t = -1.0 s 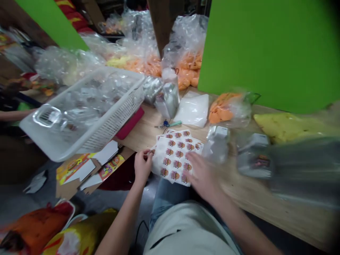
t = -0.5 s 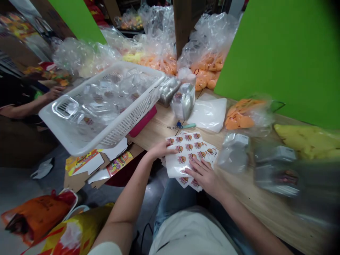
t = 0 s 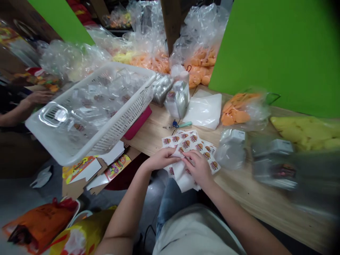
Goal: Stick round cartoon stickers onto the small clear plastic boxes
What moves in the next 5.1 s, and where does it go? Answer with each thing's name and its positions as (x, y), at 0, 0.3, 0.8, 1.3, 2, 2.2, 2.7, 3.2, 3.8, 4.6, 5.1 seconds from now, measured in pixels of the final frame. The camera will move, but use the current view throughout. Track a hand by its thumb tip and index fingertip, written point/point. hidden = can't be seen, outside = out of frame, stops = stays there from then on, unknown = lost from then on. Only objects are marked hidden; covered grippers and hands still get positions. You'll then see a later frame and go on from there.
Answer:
white cartoon sticker sheet: (187, 161) (187, 165) (192, 166) (192, 163) (187, 151) (187, 151) (187, 151) (187, 151) (187, 151) (187, 151) (185, 153)
small clear plastic box: (232, 148) (232, 148) (232, 148) (232, 148) (232, 148) (232, 148) (233, 148) (234, 148) (235, 146) (265, 155) (277, 162)
round cartoon sticker: (182, 151) (184, 151) (186, 149) (185, 148) (219, 160) (231, 162) (235, 153) (234, 152) (238, 152) (271, 164) (288, 171)
left hand: (181, 159)/(182, 161) (181, 158)/(179, 161) (183, 153)/(179, 159) (180, 152)/(179, 158) (219, 161)/(218, 163) (232, 171)/(230, 158) (231, 164)/(231, 144) (229, 164)/(237, 156) (228, 162)/(237, 158) (257, 170)/(251, 164) (170, 175)/(169, 178)
right hand: (184, 158)/(182, 155) (187, 155)/(185, 153) (187, 153)/(183, 149) (189, 150)/(186, 149) (226, 164)/(230, 150) (240, 159)/(242, 150) (240, 148)/(243, 140) (238, 150)/(241, 141) (242, 153)/(252, 138) (277, 184)/(278, 162) (199, 182)/(193, 173)

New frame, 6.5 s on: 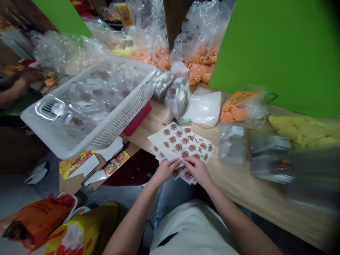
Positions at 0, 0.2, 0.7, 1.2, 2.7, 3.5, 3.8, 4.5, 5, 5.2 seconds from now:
white cartoon sticker sheet: (173, 142) (171, 143) (170, 143) (168, 143) (171, 141) (171, 141) (171, 141) (171, 141) (168, 141) (164, 150)
small clear plastic box: (233, 144) (233, 144) (233, 144) (233, 144) (226, 149) (225, 150) (226, 150) (273, 156) (276, 158) (276, 158)
round cartoon sticker: (182, 160) (184, 155) (183, 156) (179, 157) (232, 156) (228, 157) (229, 156) (283, 166) stops
left hand: (180, 161)/(183, 162) (179, 160)/(182, 159) (178, 161)/(180, 163) (178, 163)/(180, 165) (227, 177)/(230, 146) (221, 165)/(229, 153) (221, 165)/(230, 158) (238, 161)/(234, 155) (152, 157)/(147, 158) (155, 159)/(153, 158)
right hand: (184, 161)/(182, 162) (186, 159)/(184, 159) (185, 158)/(182, 161) (182, 160)/(180, 161) (243, 155)/(244, 145) (235, 155)/(239, 146) (239, 157)/(249, 144) (280, 175)/(281, 156) (184, 164)/(179, 157) (170, 165)/(166, 164)

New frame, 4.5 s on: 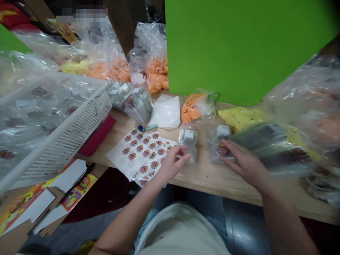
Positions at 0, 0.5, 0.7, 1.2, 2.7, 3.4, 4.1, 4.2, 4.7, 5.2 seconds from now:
white cartoon sticker sheet: (132, 152) (129, 153) (131, 162) (132, 161) (133, 158) stops
small clear plastic box: (188, 145) (188, 145) (188, 145) (188, 145) (188, 145) (187, 147) (188, 147) (188, 147) (188, 144) (221, 141)
round cartoon sticker: hidden hidden hidden (137, 167) (171, 162) (187, 150) (186, 153) (186, 153) (186, 149) (225, 149)
left hand: (188, 156)/(187, 152) (116, 174)/(113, 176) (119, 176)/(120, 175) (131, 171)/(134, 165) (167, 163)/(167, 167) (181, 162)/(179, 146) (182, 161)/(185, 152) (182, 161)/(186, 154) (174, 153)/(174, 147) (187, 157)/(185, 149)
right hand: (221, 159)/(218, 143) (147, 172)/(141, 166) (136, 177)/(133, 177) (136, 171)/(135, 166) (173, 158)/(174, 159) (189, 146)/(190, 135) (187, 148)/(187, 138) (187, 149)/(187, 139) (186, 156)/(187, 140) (224, 158)/(219, 144)

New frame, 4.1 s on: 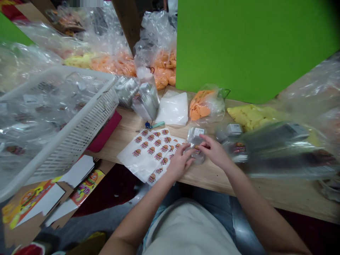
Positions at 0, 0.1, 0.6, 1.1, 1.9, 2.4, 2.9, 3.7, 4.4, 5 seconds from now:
white cartoon sticker sheet: (143, 154) (143, 154) (143, 154) (143, 154) (139, 163) (143, 161) (147, 159) (154, 156) stops
small clear plastic box: (197, 145) (197, 144) (197, 141) (232, 140) (235, 143) stops
round cartoon sticker: (196, 151) (196, 151) (197, 147) (239, 147) stops
round cartoon sticker: hidden hidden hidden hidden hidden (142, 162) (157, 152) (204, 146) (198, 147) (200, 147)
left hand: (193, 159)/(196, 150) (193, 159)/(196, 152) (185, 151)/(185, 145) (201, 156)/(198, 147) (127, 176)/(129, 173) (136, 171)/(141, 169) (138, 164)/(140, 160) (195, 159)/(191, 139) (196, 157)/(199, 146) (182, 147)/(181, 143)
right hand: (198, 146)/(198, 136) (198, 147)/(197, 136) (197, 154)/(199, 137) (239, 157)/(233, 142) (143, 179)/(139, 175) (139, 169)/(137, 163) (157, 147)/(155, 150) (208, 144)/(212, 137) (202, 145)/(206, 138) (196, 154)/(202, 135)

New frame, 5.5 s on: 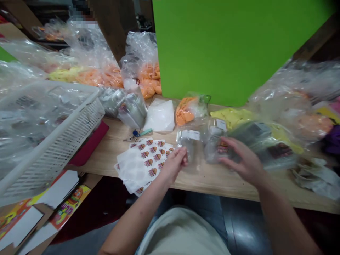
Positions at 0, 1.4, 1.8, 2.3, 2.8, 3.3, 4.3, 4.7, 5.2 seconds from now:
small clear plastic box: (188, 147) (181, 149) (181, 149) (181, 149) (181, 149) (185, 148) (184, 147) (201, 152) (220, 142)
round cartoon sticker: hidden (151, 174) (150, 173) (158, 165) (171, 166) (184, 155) (184, 154) (201, 158) (222, 147)
left hand: (187, 147)/(188, 154) (145, 175)/(151, 176) (145, 176)/(149, 173) (142, 179)/(152, 185) (165, 169)/(162, 161) (184, 164)/(180, 144) (172, 160)/(169, 145) (191, 160)/(191, 160) (151, 181)/(152, 182)
right hand: (219, 158)/(219, 139) (155, 179)/(148, 172) (151, 177)/(147, 175) (158, 161)/(157, 162) (174, 169)/(177, 155) (187, 149)/(187, 140) (182, 161)/(184, 144) (199, 172)/(201, 148) (198, 161)/(192, 148)

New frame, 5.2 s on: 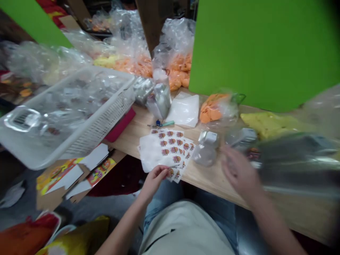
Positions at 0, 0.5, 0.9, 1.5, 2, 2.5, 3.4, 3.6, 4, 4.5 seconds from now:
white cartoon sticker sheet: (161, 150) (155, 152) (160, 153) (153, 151) (153, 145) stops
small clear plastic box: (206, 148) (206, 148) (206, 148) (206, 148) (206, 148) (205, 147) (206, 148) (207, 147) (206, 146) (241, 148)
round cartoon sticker: hidden hidden (165, 161) (172, 153) (194, 158) (205, 153) (205, 152) (205, 153) (206, 152) (250, 155)
left hand: (169, 170)/(169, 171) (153, 164)/(158, 162) (157, 162)/(155, 157) (150, 163)/(165, 170) (196, 162)/(191, 152) (203, 163)/(203, 143) (202, 162)/(203, 147) (203, 162)/(202, 145) (192, 149)/(193, 146) (198, 158)/(198, 156)
right hand: (221, 163)/(217, 149) (167, 171)/(160, 164) (163, 161)/(163, 159) (174, 149)/(173, 148) (199, 161)/(206, 146) (207, 149)/(211, 141) (207, 152)/(209, 142) (209, 154)/(219, 140) (203, 161)/(210, 143) (255, 162)/(249, 145)

